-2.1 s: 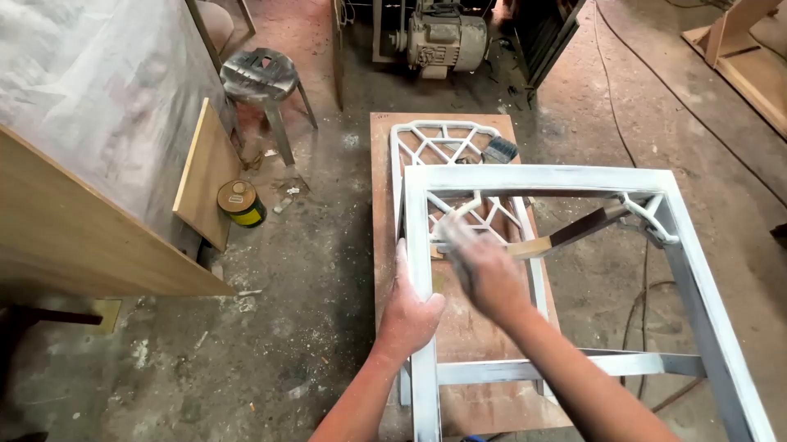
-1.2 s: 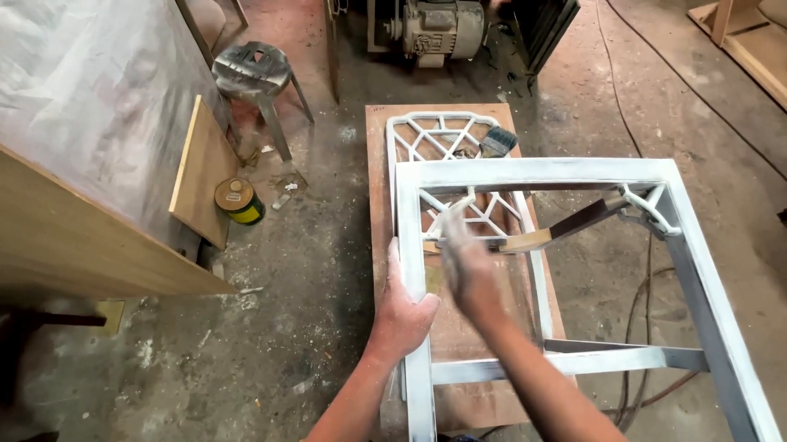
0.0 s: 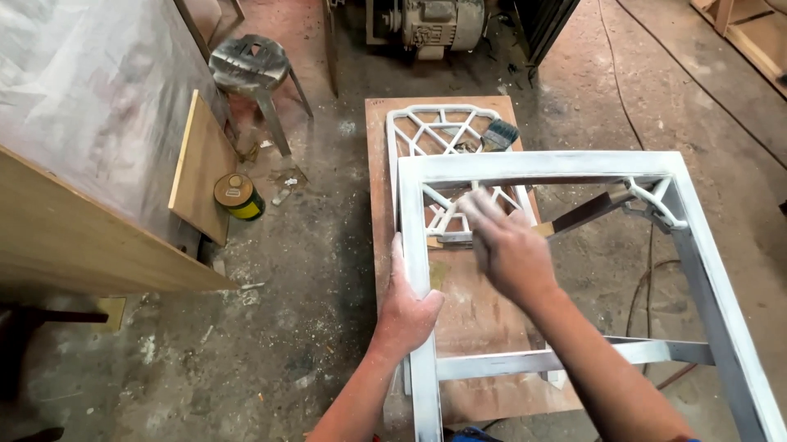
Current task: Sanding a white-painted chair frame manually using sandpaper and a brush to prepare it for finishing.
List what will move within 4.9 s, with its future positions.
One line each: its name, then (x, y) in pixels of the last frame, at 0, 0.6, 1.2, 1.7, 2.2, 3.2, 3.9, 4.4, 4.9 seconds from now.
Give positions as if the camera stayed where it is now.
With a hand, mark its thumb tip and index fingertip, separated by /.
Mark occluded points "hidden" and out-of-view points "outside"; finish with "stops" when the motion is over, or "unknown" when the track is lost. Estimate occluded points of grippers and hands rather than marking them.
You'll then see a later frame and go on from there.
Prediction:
folded sandpaper sheet: (469, 206) (449, 221) (437, 243) (589, 327) (587, 347) (463, 234) stops
left hand: (433, 300)/(395, 236) (430, 307)/(396, 243) (426, 307)/(391, 234) (448, 280)/(436, 217) (421, 258)/(424, 214) (453, 150)/(453, 159) (456, 153)/(459, 161) (449, 146)/(455, 157) (451, 146)/(456, 155)
right hand: (477, 231)/(462, 204) (457, 250)/(442, 223) (440, 277)/(432, 266) (600, 342)/(596, 333) (577, 322)/(579, 327) (447, 229)/(462, 231) (443, 232)/(454, 237) (435, 229)/(444, 237) (447, 224)/(453, 237)

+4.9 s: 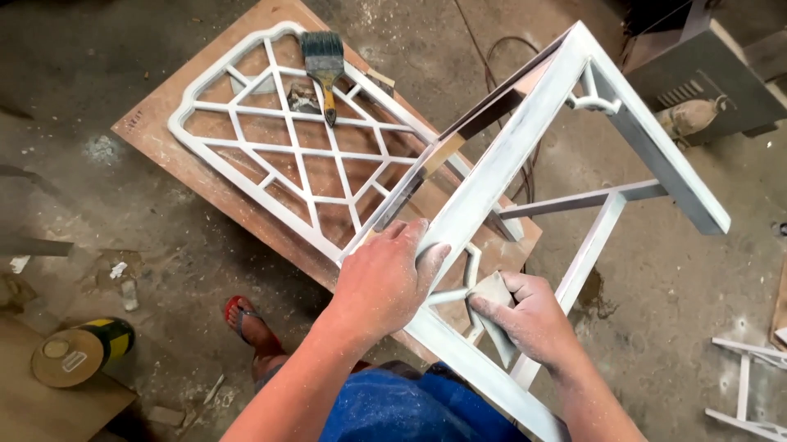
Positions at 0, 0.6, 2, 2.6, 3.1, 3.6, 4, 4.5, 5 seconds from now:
folded sandpaper sheet: (493, 303) (516, 321) (484, 280) (488, 272) (509, 294) (502, 315) (540, 304) (485, 308) (480, 313)
left hand: (436, 249)/(420, 226) (443, 244)/(422, 224) (436, 245)/(417, 219) (437, 242)/(418, 218) (438, 243)/(418, 220) (452, 247)/(442, 186) (487, 431)/(496, 344) (466, 339)/(471, 233) (460, 373)/(472, 236)
right hand: (468, 299)/(489, 311) (495, 315)/(513, 337) (461, 282)/(474, 299) (467, 278)/(485, 284) (486, 305)/(504, 311) (480, 324)/(498, 335) (529, 331)/(554, 318) (474, 339)/(472, 289) (474, 338)/(473, 296)

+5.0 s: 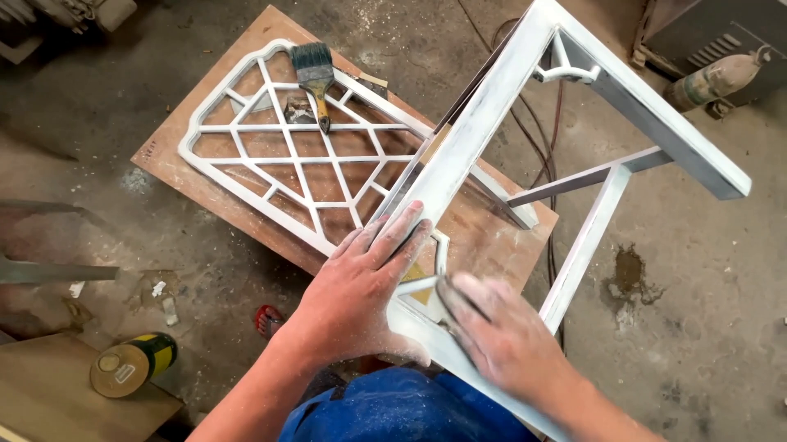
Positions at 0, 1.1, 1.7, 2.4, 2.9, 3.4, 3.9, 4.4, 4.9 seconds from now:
folded sandpaper sheet: (450, 302) (495, 282) (464, 309) (501, 340) (452, 313) (476, 325) (493, 304) (464, 303) (470, 290)
left hand: (433, 363)/(429, 224) (434, 359)/(427, 226) (430, 351)/(426, 227) (398, 291)/(426, 226) (433, 371)/(426, 227) (433, 368)/(425, 227) (409, 304)/(425, 227) (412, 312)/(420, 227) (430, 367)/(419, 227)
right hand: (447, 327)/(439, 285) (495, 317)/(479, 290) (450, 319)/(467, 290) (479, 350)/(491, 326) (430, 319)/(453, 306) (457, 335)/(480, 312) (472, 311)/(476, 285) (455, 314)/(487, 316) (450, 292)/(488, 312)

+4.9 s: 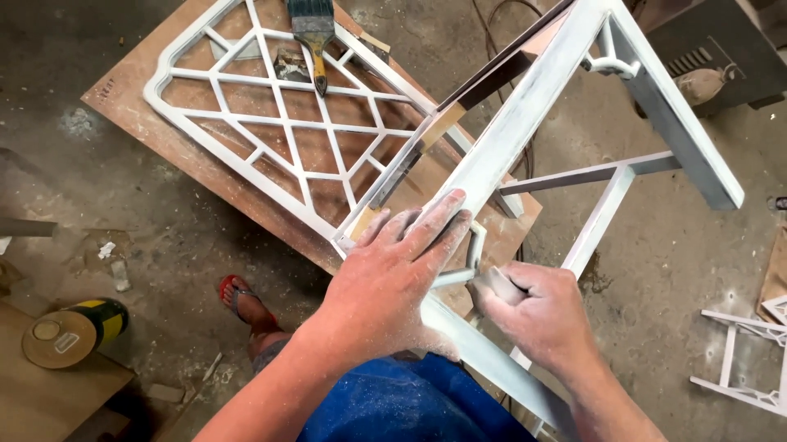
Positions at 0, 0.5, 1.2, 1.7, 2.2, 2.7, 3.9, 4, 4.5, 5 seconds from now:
folded sandpaper sheet: (502, 286) (500, 304) (570, 280) (543, 302) (509, 325) (519, 320) (502, 293) (508, 304) (512, 272) (504, 246)
left hand: (458, 364)/(465, 218) (430, 295)/(464, 219) (448, 365)/(487, 324) (463, 336)/(458, 244) (455, 351)/(453, 233) stops
right hand: (479, 286)/(521, 310) (485, 310)/(531, 318) (554, 310)/(581, 296) (535, 327)/(541, 302) (495, 333)/(507, 326) (529, 337)/(531, 349) (485, 297)/(497, 291) (483, 315)/(511, 316) (491, 268)/(494, 278) (475, 232)/(498, 251)

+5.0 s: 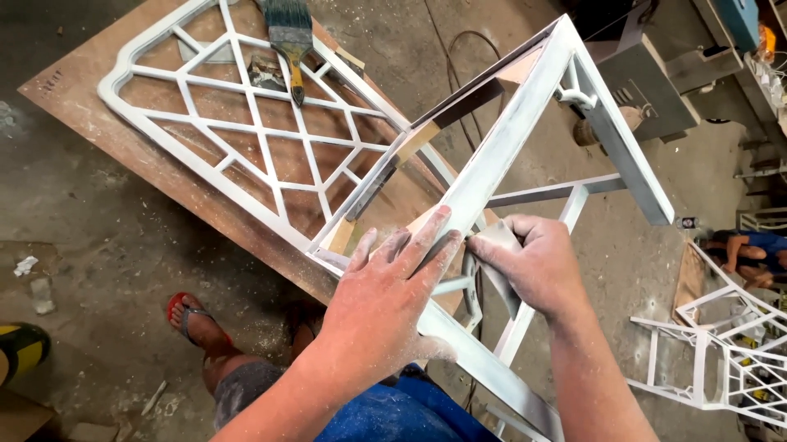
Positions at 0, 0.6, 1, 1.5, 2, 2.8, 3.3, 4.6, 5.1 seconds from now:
folded sandpaper sheet: (498, 254) (494, 249) (496, 254) (525, 240) (502, 254) (501, 244) (500, 244) (479, 255) (483, 298)
left hand: (459, 357)/(457, 235) (451, 362)/(455, 236) (454, 360)/(455, 238) (455, 362)/(456, 237) (454, 363)/(459, 237) (453, 363)/(458, 236) (454, 358)/(460, 233) (498, 179)/(479, 154) (488, 178)/(467, 157)
right hand: (470, 241)/(493, 259) (466, 241)/(480, 248) (472, 244)/(492, 258) (498, 242)/(503, 245) (475, 243)/(503, 260) (471, 243)/(486, 250) (469, 246)/(497, 245) (493, 224)/(490, 216) (489, 252)/(486, 249)

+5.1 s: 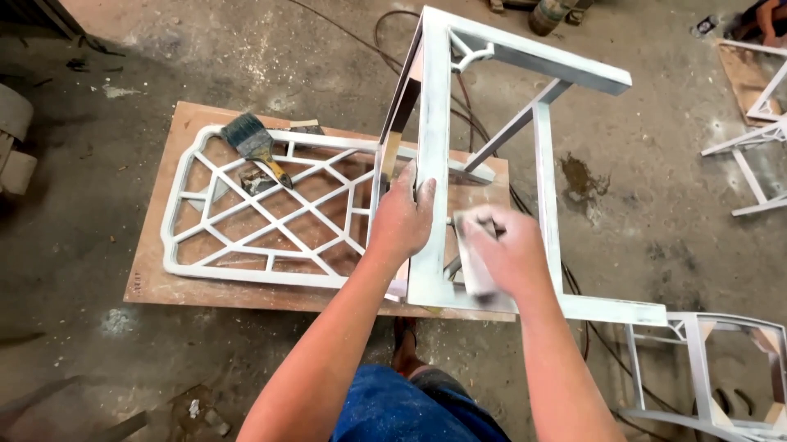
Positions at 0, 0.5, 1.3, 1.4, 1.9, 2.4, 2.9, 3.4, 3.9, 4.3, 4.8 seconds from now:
folded sandpaper sheet: (476, 260) (462, 251) (462, 249) (481, 288) (520, 237) (515, 201) (479, 228) (483, 220) (484, 225) (511, 213) (478, 228)
left hand: (428, 180)/(412, 168) (431, 178)/(412, 167) (434, 177)/(413, 167) (434, 179)/(415, 164) (475, 254)/(457, 212) (441, 149)/(429, 123) (436, 152)/(424, 121) stops
right hand: (459, 229)/(460, 225) (457, 226)/(454, 216) (458, 218)/(457, 209) (466, 257)/(457, 250) (560, 235)/(535, 206) (493, 210)/(486, 206) (462, 219)/(455, 217) (471, 238)/(453, 215) (468, 238)/(454, 220) (501, 211)/(471, 216) (462, 235)/(455, 211)

